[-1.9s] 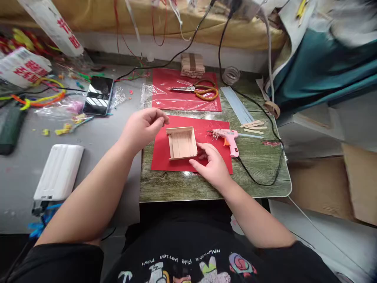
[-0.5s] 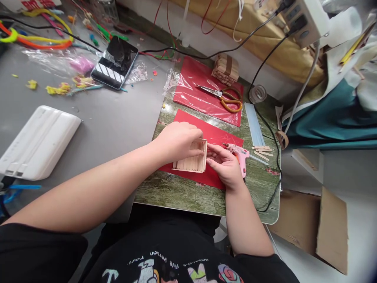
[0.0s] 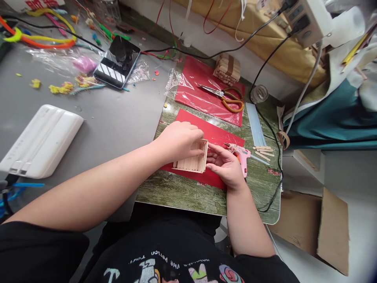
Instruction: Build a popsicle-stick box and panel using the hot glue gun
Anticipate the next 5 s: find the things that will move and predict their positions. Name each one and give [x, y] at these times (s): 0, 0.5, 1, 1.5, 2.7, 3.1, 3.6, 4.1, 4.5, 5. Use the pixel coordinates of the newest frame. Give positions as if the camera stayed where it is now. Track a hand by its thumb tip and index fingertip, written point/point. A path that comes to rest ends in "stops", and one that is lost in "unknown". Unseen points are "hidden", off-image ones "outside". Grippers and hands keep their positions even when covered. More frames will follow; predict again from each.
left hand: [202, 151]/[198, 142] [202, 151]/[198, 142] [201, 150]/[198, 141] [201, 150]/[198, 141] [201, 155]/[201, 141] [201, 157]/[200, 142] stops
right hand: [207, 167]/[209, 144] [206, 166]/[207, 148] [209, 160]/[207, 151] [210, 159]/[206, 151] [200, 172]/[202, 157] [200, 173]/[203, 161] [201, 172]/[201, 161] [201, 173]/[204, 160] stops

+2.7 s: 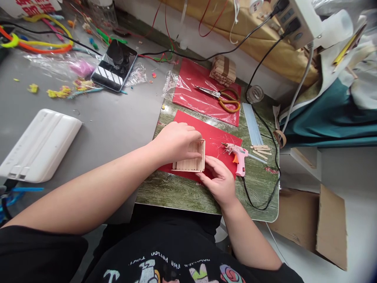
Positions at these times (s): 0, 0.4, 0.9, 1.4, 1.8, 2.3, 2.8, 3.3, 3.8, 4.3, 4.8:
popsicle-stick box: [191, 160] [192, 159] [192, 158] [192, 157] [192, 157] [192, 156] [193, 154] [199, 154] stops
left hand: [200, 155]/[198, 142] [199, 157]/[198, 142] [199, 157]/[197, 141] [199, 158]/[197, 140] [200, 159]/[198, 140] [200, 158]/[198, 140] [203, 161]/[204, 139] [205, 161]/[208, 139] stops
right hand: [198, 173]/[201, 157] [199, 173]/[202, 161] [199, 172]/[200, 162] [200, 173]/[202, 160] [201, 173]/[202, 159] [201, 173]/[203, 159] [204, 172]/[203, 163] [210, 172]/[208, 163] stops

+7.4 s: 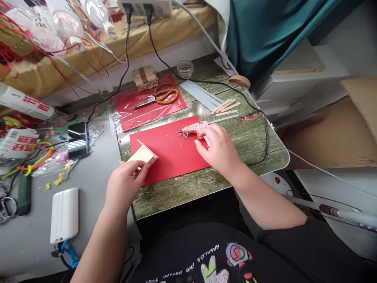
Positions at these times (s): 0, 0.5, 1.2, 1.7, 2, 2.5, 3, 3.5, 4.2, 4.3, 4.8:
popsicle-stick box: [142, 157] [139, 157] [144, 159] [146, 160] [144, 158] [151, 161] stops
pink hot glue gun: [199, 128] [202, 128] [201, 134] [189, 134] [176, 141] [169, 160] [165, 162] [166, 162] stops
left hand: [147, 167]/[146, 170] [148, 167]/[148, 166] [150, 170]/[153, 169] [135, 168]/[139, 173] [128, 163]/[140, 157] [139, 177]/[137, 174] [136, 177]/[136, 173] [137, 178]/[123, 185] [139, 178]/[137, 172] [139, 178]/[137, 173] [137, 179]/[137, 176]
right hand: [198, 142]/[198, 140] [209, 141]/[210, 127] [195, 146]/[196, 140] [174, 150]/[168, 142] [166, 154]/[163, 151] [158, 169]/[156, 166] [156, 167]/[161, 172] [155, 166]/[160, 172] [150, 173]/[151, 171] [151, 174]/[150, 170] [154, 173]/[156, 173]

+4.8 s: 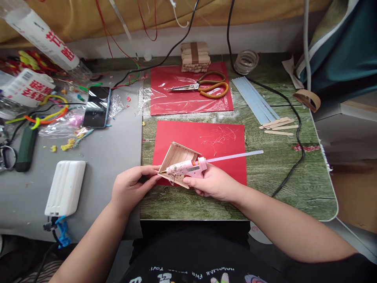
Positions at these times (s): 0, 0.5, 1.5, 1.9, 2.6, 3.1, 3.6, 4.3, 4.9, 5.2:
pink hot glue gun: [191, 167] [190, 168] [191, 167] [196, 167] [199, 165] [192, 175] stops
right hand: [182, 180]/[181, 178] [183, 180]/[183, 180] [184, 180]/[179, 175] [189, 178]/[184, 175] [192, 175]/[186, 171] [188, 182]/[192, 180] [188, 182]/[192, 181] [187, 181]/[194, 181] [185, 179]/[196, 182] [183, 178]/[196, 181]

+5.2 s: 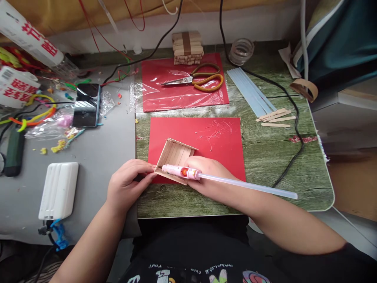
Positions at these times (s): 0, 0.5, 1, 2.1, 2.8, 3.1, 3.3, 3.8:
popsicle-stick box: [175, 160] [175, 160] [174, 161] [174, 161] [174, 161] [172, 162] [172, 157] [163, 156]
pink hot glue gun: [184, 172] [184, 171] [200, 159] [237, 146] [235, 143] [231, 142] stops
left hand: [154, 175]/[155, 172] [154, 174]/[155, 173] [149, 171]/[142, 177] [126, 165]/[130, 171] [148, 197]/[150, 188] [190, 211]/[195, 193] [189, 195]/[184, 179] [146, 178]/[152, 174]
right hand: [178, 175]/[191, 178] [179, 173]/[191, 180] [193, 170]/[186, 164] [230, 157]/[232, 154] [232, 152]/[241, 167] [233, 156]/[238, 161] [235, 159]/[242, 162] [237, 159]/[244, 162]

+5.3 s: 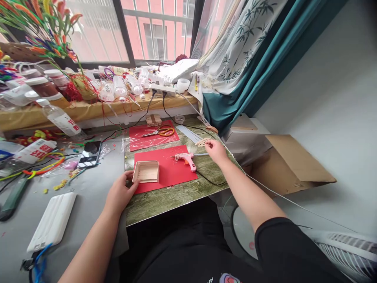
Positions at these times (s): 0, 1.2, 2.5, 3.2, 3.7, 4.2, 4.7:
single wooden popsicle stick: [203, 145] [172, 176] [154, 165] stops
left hand: [140, 181]/[136, 174] [132, 182]/[132, 183] [144, 158]/[147, 159] [149, 163]/[152, 165] stops
right hand: [205, 147]/[204, 147] [178, 176]/[177, 177] [160, 165]/[159, 166] stops

